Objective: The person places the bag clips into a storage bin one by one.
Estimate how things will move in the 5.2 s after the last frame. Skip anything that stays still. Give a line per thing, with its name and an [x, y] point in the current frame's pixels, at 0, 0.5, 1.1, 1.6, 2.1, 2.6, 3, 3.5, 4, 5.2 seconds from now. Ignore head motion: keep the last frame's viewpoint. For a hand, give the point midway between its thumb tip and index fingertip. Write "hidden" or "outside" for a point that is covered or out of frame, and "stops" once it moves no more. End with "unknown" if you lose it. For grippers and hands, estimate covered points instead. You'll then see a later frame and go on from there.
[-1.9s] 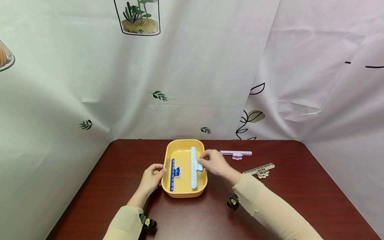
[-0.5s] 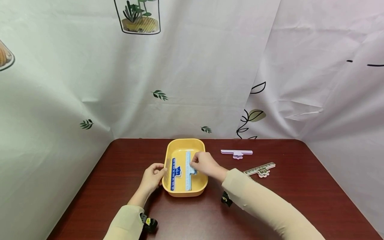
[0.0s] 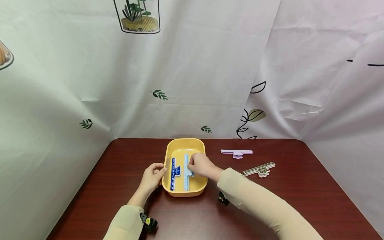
right hand: [186, 169] [185, 171] [182, 172] [181, 171] [180, 171] [181, 173] [181, 174] [182, 174] [185, 170] [193, 170]

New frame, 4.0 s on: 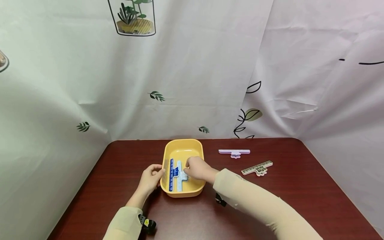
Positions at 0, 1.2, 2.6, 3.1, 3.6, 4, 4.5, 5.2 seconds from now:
right hand: [183, 171] [191, 170] [213, 168] [225, 167] [234, 168] [242, 167] [252, 168] [262, 170]

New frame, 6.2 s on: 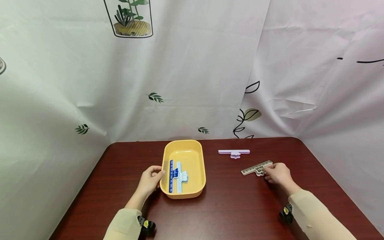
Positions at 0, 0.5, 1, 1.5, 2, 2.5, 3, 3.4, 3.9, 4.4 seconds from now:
translucent gray bag clip: [258, 168] [258, 168] [254, 173] [254, 172] [255, 172] [255, 171] [253, 170] [253, 170] stops
right hand: [265, 173] [263, 174] [260, 173] [258, 173] [259, 171] [260, 169] [259, 168] [258, 168] stops

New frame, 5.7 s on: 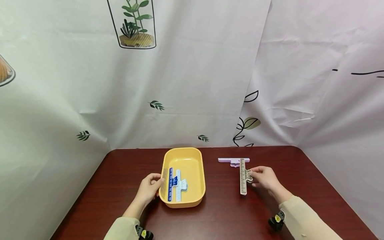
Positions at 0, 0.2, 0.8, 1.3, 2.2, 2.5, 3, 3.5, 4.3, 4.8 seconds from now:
translucent gray bag clip: [245, 176] [244, 176] [242, 176] [240, 177] [235, 177] [233, 176] [229, 176] [225, 176] [218, 176] [213, 175]
right hand: [249, 175] [249, 175] [246, 175] [243, 175] [239, 174] [237, 174] [233, 174] [229, 173] [221, 172] [216, 172]

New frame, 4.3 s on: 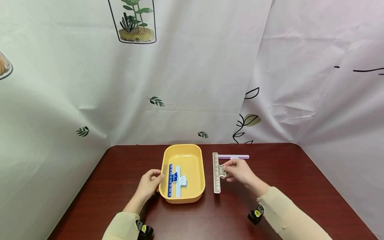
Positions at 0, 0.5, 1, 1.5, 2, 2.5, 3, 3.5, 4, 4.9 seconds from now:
translucent gray bag clip: [218, 173] [213, 172] [209, 172] [205, 172] [200, 171] [196, 171] [193, 172] [190, 173] [189, 176] [190, 180]
right hand: [221, 169] [216, 169] [212, 168] [207, 167] [202, 166] [197, 166] [194, 169] [188, 168] [188, 172] [186, 177]

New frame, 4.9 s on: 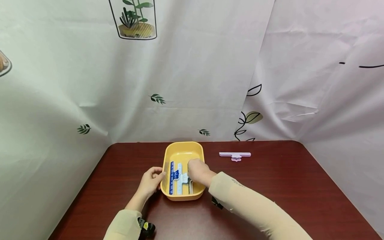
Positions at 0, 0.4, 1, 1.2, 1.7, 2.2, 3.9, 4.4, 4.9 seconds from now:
right hand: [188, 175] [187, 174] [188, 173] [190, 174] [189, 170] [192, 166] [223, 161] [229, 161] [235, 160]

